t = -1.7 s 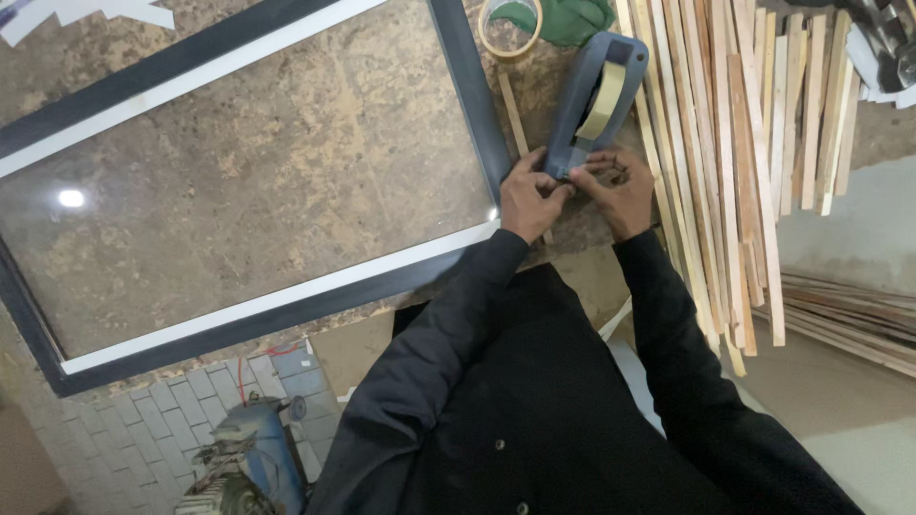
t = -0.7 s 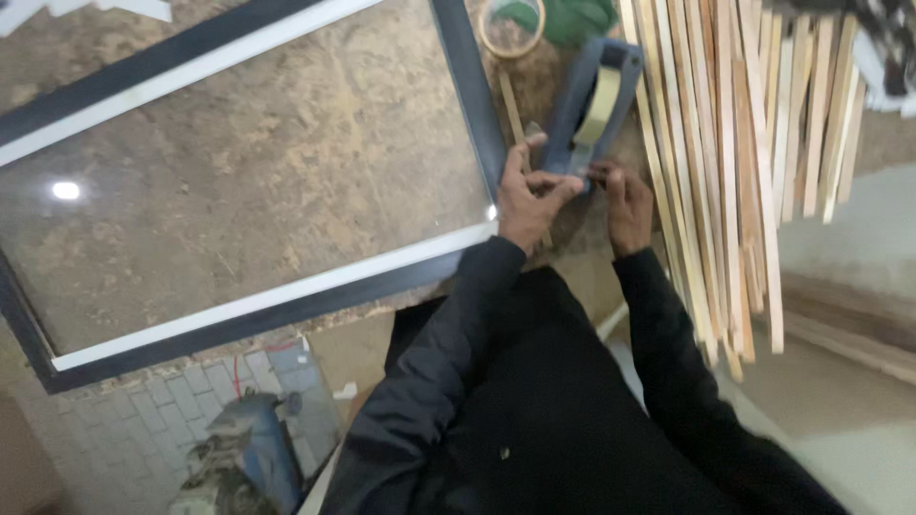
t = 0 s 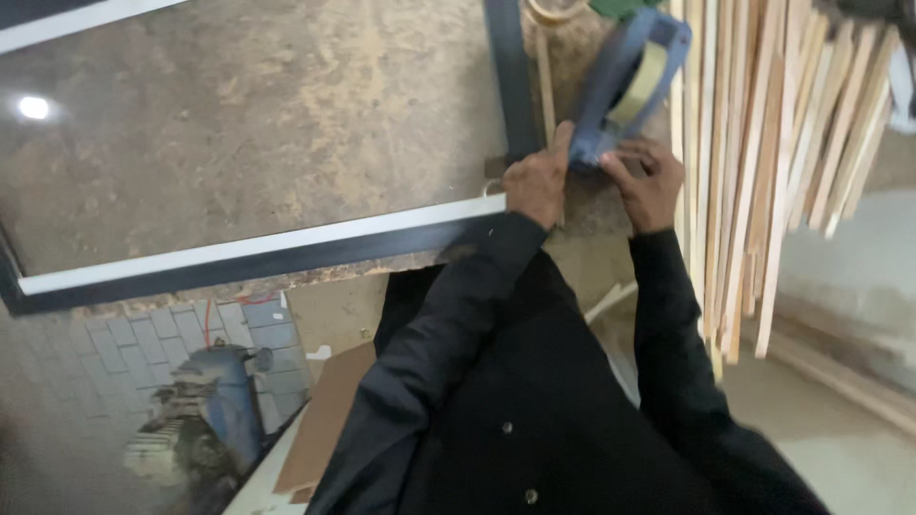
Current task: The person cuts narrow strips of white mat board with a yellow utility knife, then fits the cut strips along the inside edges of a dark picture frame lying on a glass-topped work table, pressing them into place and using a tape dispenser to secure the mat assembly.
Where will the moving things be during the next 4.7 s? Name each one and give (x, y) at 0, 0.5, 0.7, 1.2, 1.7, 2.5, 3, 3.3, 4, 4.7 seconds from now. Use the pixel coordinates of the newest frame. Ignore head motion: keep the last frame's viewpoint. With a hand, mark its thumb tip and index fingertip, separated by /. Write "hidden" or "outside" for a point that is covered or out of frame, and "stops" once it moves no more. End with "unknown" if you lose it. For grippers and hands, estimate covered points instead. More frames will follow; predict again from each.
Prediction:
piece of clear tape: hidden hidden hidden (226, 285) (229, 272) (219, 269) (213, 267) (241, 261) (272, 246) (264, 249)
piece of clear tape: hidden hidden hidden (197, 320) (206, 294) (198, 264) (188, 298) (219, 295) (247, 276) (240, 279)
left hand: (563, 162)/(563, 119) (329, 241)/(275, 235) (265, 284)/(201, 306) (230, 289)/(196, 318) (247, 260)/(197, 296) (259, 242)/(181, 270) (233, 264)/(184, 295) (244, 268)/(225, 290) (263, 246)/(256, 267) (257, 250)/(252, 270)
right hand: (604, 158)/(621, 147) (440, 165)/(435, 139) (302, 212)/(269, 202) (295, 231)/(251, 236) (303, 233)/(263, 238) (308, 234)/(266, 238) (303, 236)/(266, 237) (301, 236)/(264, 238) (293, 241)/(256, 240) (300, 243)/(252, 244)

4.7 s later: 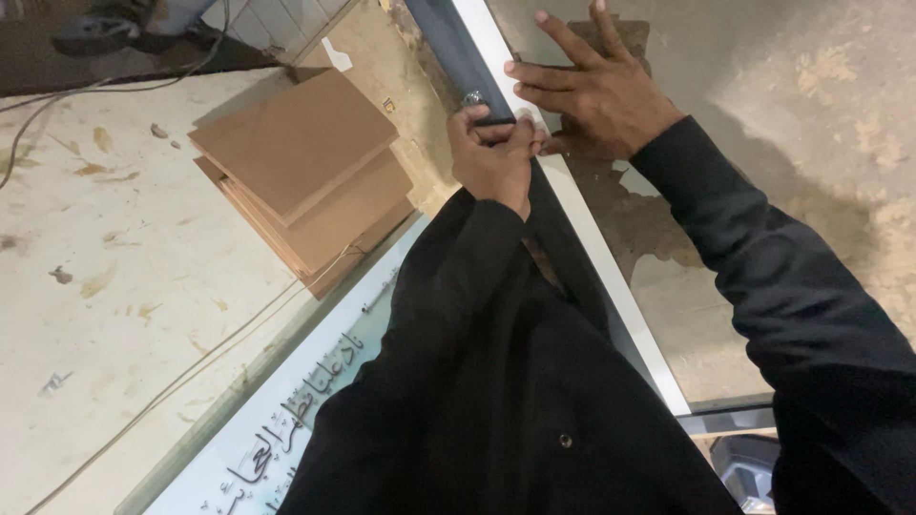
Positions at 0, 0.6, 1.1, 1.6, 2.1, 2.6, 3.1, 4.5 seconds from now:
piece of clear tape: (472, 100) (439, 49) (453, 17) (476, 22) (499, 27) (523, 32) (510, 36) hidden
left hand: (525, 117)/(490, 107) (525, 105)/(444, 60) (548, 125)/(445, 24) (535, 84)/outside (564, 124)/outside (517, 136)/(515, 40) (523, 114)/(513, 36) (538, 133)/(659, 23)
right hand: (546, 155)/(524, 86) (556, 148)/(526, 84) (566, 149)/(531, 81) (563, 162)/(537, 86) (566, 174)/(540, 98) (562, 176)/(517, 97) (551, 175)/(509, 91) (539, 164)/(524, 65)

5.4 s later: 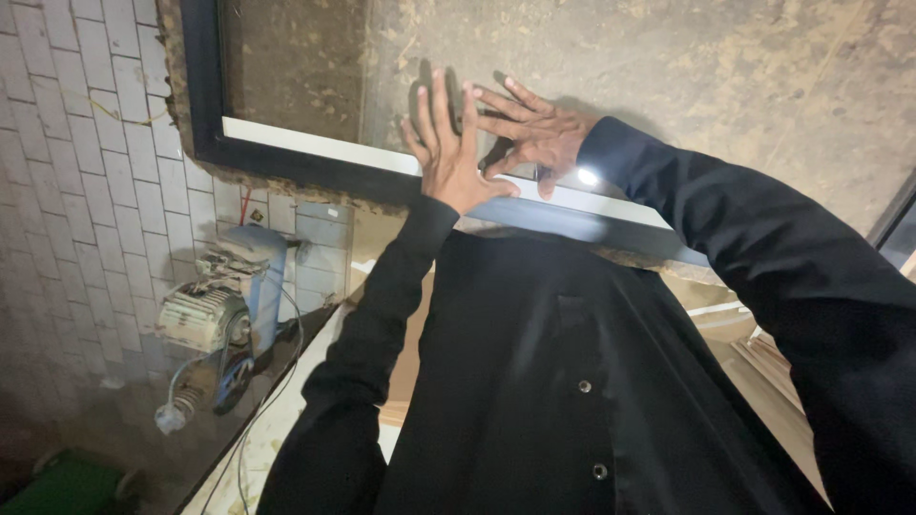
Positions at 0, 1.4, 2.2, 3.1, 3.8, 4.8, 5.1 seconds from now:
short white mat board strip: hidden hidden hidden outside (811, 58) (843, 112) (830, 91)
left hand: (518, 193)/(466, 85) (291, 112)/(225, 96) (297, 185)/(249, 175) (425, 313)/(411, 307) (813, 61)/(829, 16) (855, 143)/(907, 118) (740, 224)/(759, 227)
right hand: (555, 201)/(484, 182) (751, 252)/(823, 237) (899, 56)/outside outside (785, 193)/(789, 176) (756, 235)/(757, 226) (752, 237)/(751, 232)

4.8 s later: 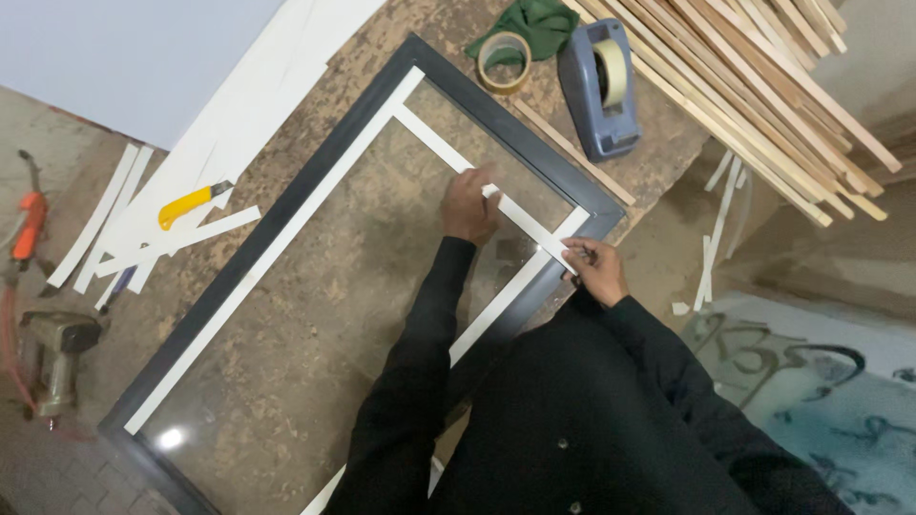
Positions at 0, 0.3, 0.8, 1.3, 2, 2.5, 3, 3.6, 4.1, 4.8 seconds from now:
short white mat board strip: (484, 186) (477, 180) (465, 180) (473, 210) (507, 195) (476, 141) (501, 150) (505, 145) (505, 141) (511, 137)
left hand: (502, 192)/(498, 163) (553, 252)/(561, 241) (561, 246)/(559, 243) (568, 271)/(566, 269) (591, 259)/(594, 243) (408, 145)/(401, 132) (468, 135)/(437, 100) (474, 131)/(440, 102) (481, 125)/(443, 94) (519, 112)/(495, 83)
right hand: (562, 251)/(560, 242) (562, 255)/(562, 249) (564, 249)/(563, 250) (618, 270)/(611, 273) (592, 260)/(589, 245) (582, 217)/(576, 205) (573, 226)/(568, 220) (577, 263)/(587, 225) (568, 263)/(578, 220) (616, 228)/(633, 197)

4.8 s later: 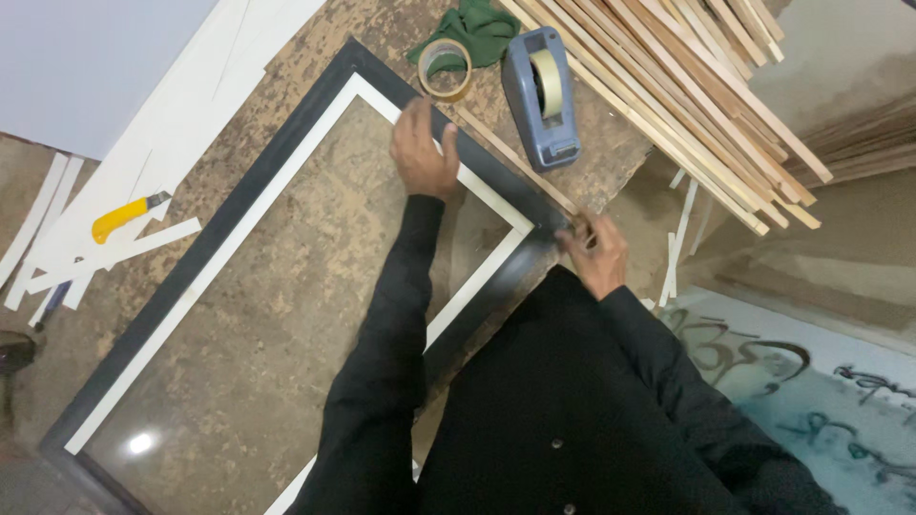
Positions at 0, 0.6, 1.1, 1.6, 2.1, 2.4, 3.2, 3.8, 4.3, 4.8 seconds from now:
piece of clear tape: hidden hidden hidden (564, 153) (546, 162) (529, 186) (484, 251) (510, 237) (502, 228) hidden
left hand: (455, 124)/(428, 95) (563, 136)/(556, 138) (555, 170)/(548, 169) (552, 136)/(496, 116) (557, 168)/(509, 148) (520, 204)/(483, 179) (531, 264)/(492, 249) (513, 246)/(478, 224) (512, 251)/(463, 213) (516, 244)/(468, 207)
right hand: (559, 238)/(574, 206) (573, 157)/(568, 122) (568, 165)/(558, 151) (566, 161)/(568, 122) (568, 167)/(557, 154) (572, 160)/(564, 147) (519, 224)/(503, 216) stops

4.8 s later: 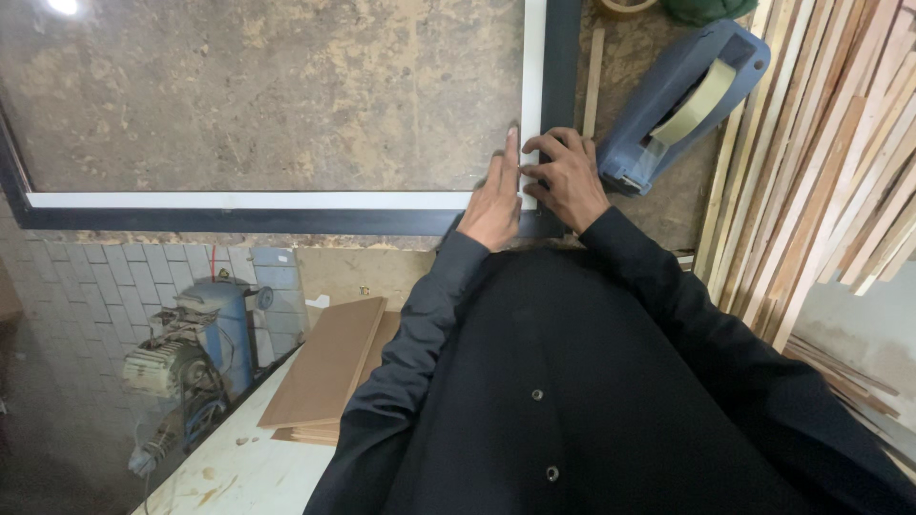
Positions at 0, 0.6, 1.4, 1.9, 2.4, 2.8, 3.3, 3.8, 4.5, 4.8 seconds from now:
left hand: (513, 202)/(509, 131) (522, 208)/(540, 121) (515, 212)/(526, 108) (506, 213)/(499, 100) (527, 206)/(515, 90) (528, 203)/(498, 111) (511, 209)/(512, 103) (528, 206)/(505, 106) (513, 225)/(502, 162) (526, 242)/(516, 167)

